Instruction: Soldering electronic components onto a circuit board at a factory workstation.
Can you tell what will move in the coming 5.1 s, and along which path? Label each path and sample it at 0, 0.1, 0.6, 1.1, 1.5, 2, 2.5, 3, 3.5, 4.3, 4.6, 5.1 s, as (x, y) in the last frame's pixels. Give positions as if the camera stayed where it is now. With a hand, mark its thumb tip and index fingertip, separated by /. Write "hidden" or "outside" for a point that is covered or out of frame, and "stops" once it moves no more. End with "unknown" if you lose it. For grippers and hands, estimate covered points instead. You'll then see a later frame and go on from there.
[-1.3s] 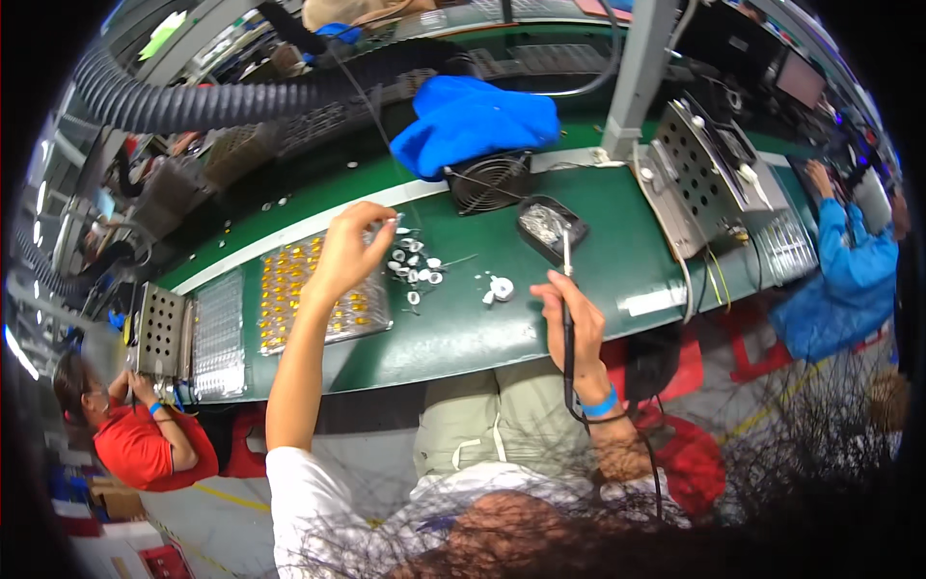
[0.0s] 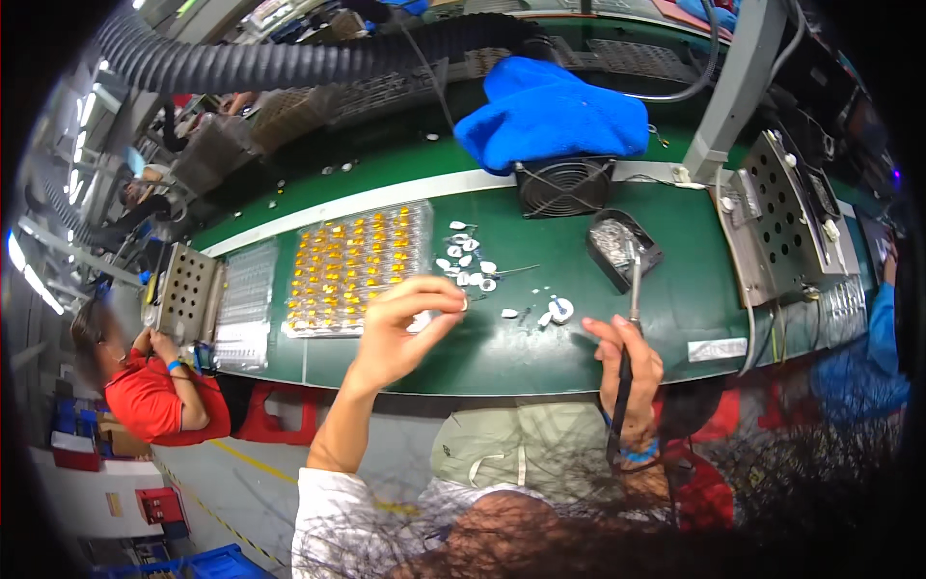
soldering iron with black handle: (627, 359) (624, 372) (612, 384) (601, 383) (601, 383) (616, 384) (606, 385) (624, 384) (620, 384) (608, 383) stops
small yellow component: (464, 301) (530, 289) (553, 302) (555, 306) (556, 307) (556, 306) (550, 304) (552, 303) (556, 307) stops
left hand: (454, 318)/(460, 305) (514, 301)/(525, 292) (542, 305)/(552, 298) (544, 309)/(554, 300) (545, 309)/(555, 301) (547, 309)/(557, 299) (545, 313)/(555, 287) (544, 311)/(555, 299) (543, 310)/(553, 300) (544, 312)/(548, 304) stops
right hand: (606, 339)/(616, 314) (598, 361)/(612, 326) (587, 382)/(613, 358) (575, 384)/(600, 357) (576, 386)/(599, 356) (585, 392)/(615, 360) (582, 386)/(610, 360) (593, 384)/(624, 362) (592, 386)/(619, 360) (585, 385)/(606, 359) stops

